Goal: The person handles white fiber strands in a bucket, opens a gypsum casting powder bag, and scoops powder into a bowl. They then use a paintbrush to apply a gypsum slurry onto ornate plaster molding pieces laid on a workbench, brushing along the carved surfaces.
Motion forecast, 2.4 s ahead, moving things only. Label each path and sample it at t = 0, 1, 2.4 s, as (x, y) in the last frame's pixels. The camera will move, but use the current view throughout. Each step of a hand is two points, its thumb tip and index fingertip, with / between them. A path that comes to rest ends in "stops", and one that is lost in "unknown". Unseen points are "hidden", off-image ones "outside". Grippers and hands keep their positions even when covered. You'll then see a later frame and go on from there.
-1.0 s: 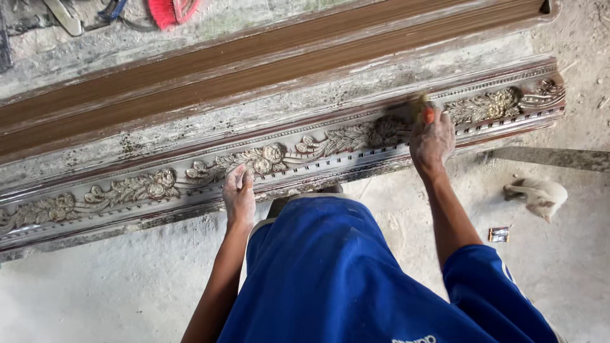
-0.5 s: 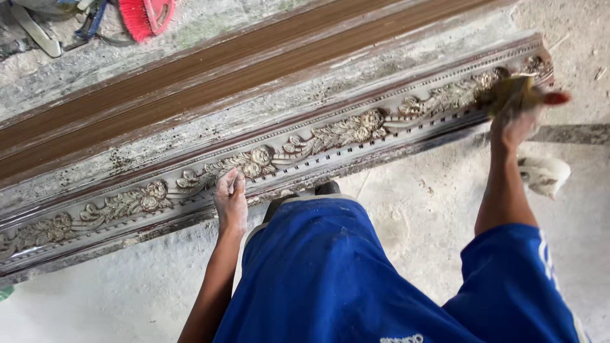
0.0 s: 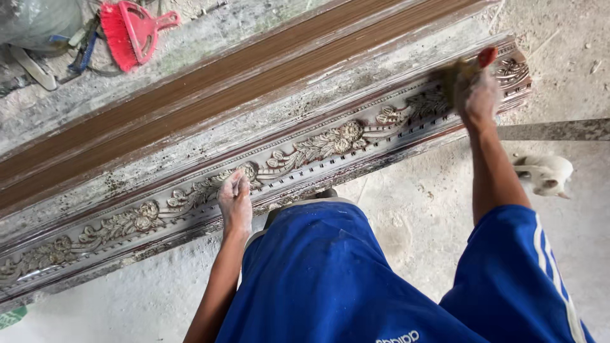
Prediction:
paintbrush with red-tipped handle: (469, 72) (496, 72) (560, 33)
left hand: (246, 176)/(242, 170) (271, 169)/(266, 163) (258, 173)/(255, 165)
right hand: (471, 62)/(461, 82) (485, 75)/(480, 90) (548, 25)/(532, 48)

